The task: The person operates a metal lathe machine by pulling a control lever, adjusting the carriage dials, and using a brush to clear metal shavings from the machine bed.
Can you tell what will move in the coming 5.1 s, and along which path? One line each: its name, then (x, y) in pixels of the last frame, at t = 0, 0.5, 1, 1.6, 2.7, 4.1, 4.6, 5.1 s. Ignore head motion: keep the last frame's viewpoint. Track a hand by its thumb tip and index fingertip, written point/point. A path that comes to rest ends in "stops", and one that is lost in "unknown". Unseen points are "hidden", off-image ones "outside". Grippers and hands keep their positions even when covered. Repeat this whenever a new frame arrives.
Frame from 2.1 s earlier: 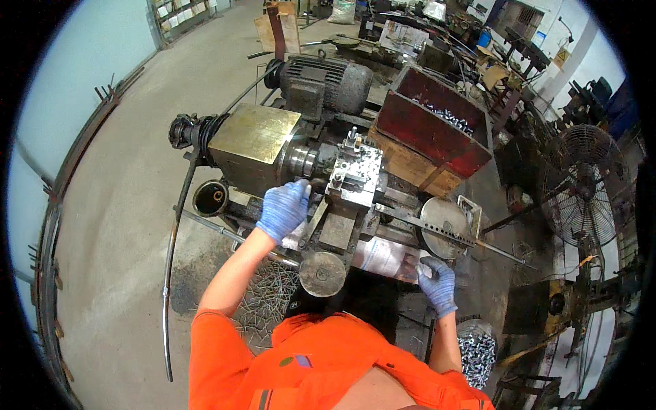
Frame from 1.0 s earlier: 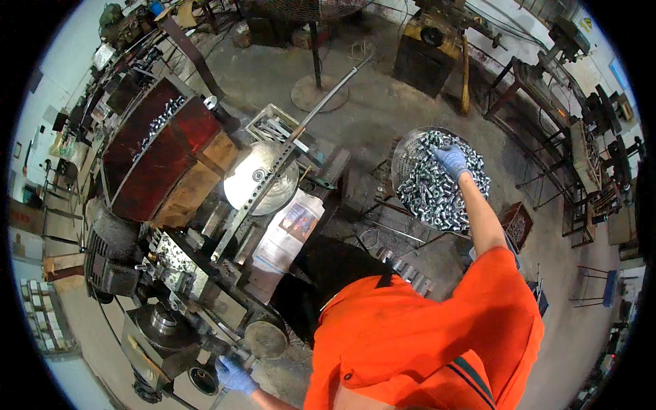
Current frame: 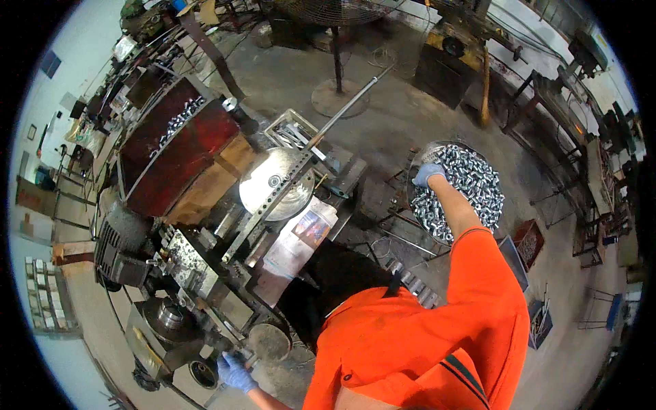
small metal workpiece: hidden (374, 174) (185, 288) (186, 281) (177, 288) (188, 282) stops
steel feed lever with disc and perforated link: (338, 114) (338, 114) (338, 114) (338, 114) (338, 114) (338, 114) (344, 116) (363, 141)
left hand: (224, 354)/(226, 354) (230, 353)/(229, 351) outside outside outside (255, 359)/(253, 360) (249, 382)/(245, 382) (210, 388)/(216, 386)
right hand: (415, 180)/(424, 173) (369, 174)/(370, 187) (190, 323)/(186, 301) (186, 315)/(188, 297) (168, 317)/(176, 301) (239, 194)/(238, 184) (345, 127)/(341, 107) (378, 142)/(387, 135)

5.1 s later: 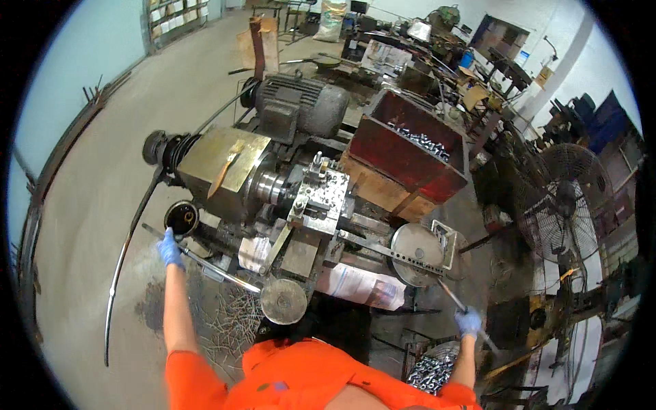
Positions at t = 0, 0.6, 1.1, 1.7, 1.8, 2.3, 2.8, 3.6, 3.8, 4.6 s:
steel feed lever with disc and perforated link: (453, 297) (452, 320) (450, 319) (449, 320) stops
right hand: (457, 308)/(464, 312) (462, 369)/(471, 370) (461, 370)/(468, 372) (460, 369)/(467, 374) (460, 369)/(467, 374) (458, 371)/(466, 374) (456, 374)/(464, 376) stops

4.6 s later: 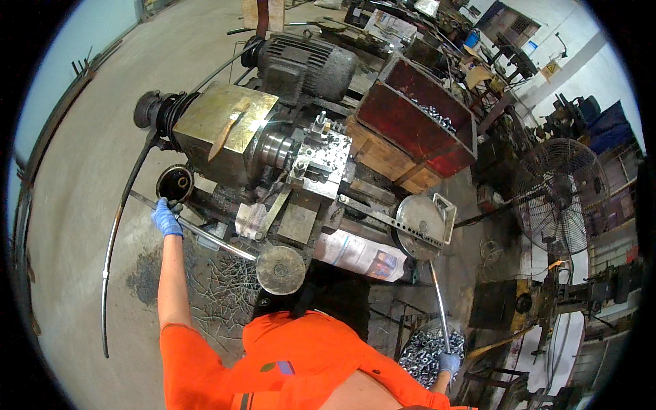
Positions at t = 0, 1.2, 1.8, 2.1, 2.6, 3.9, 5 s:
long curved chuck lever: (115, 231) (115, 231) (115, 231) (115, 231) (115, 231) (115, 231) (117, 216)
steel feed lever with disc and perforated link: (439, 297) (438, 298) (437, 299) (437, 300) (437, 292) (465, 250) (465, 250)
left hand: (164, 196)/(166, 198) (165, 196)/(167, 198) (164, 197)/(167, 197) (164, 197)/(167, 198) (161, 197)/(164, 198) (219, 228)/(209, 229) (114, 226)/(111, 232)
right hand: (442, 354)/(450, 358) (440, 356)/(447, 361) (440, 356)/(445, 362) (438, 356)/(444, 362) (433, 322)/(442, 323) (412, 293)/(418, 294) (273, 165)/(294, 158)

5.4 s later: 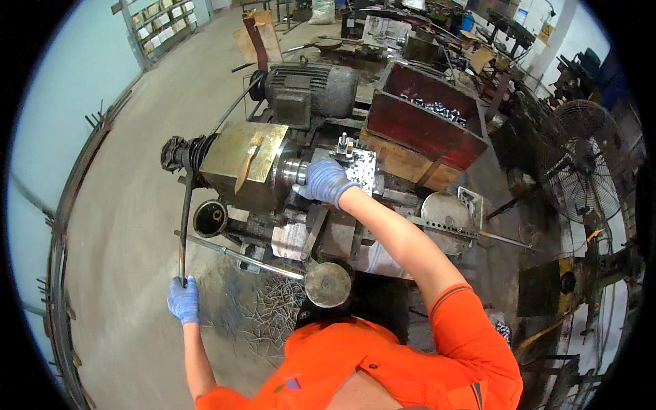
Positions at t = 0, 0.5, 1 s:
wooden-handled brush: (247, 163) (247, 163) (225, 166)
small metal workpiece: (310, 173) (437, 101) hidden
long curved chuck lever: (183, 231) (172, 284) (172, 284)
left hand: (190, 278)/(182, 284) (212, 215)/(193, 197) (222, 191)/(216, 175)
right hand: (297, 189)/(314, 181) (416, 117)/(429, 111) (420, 234)/(425, 223)

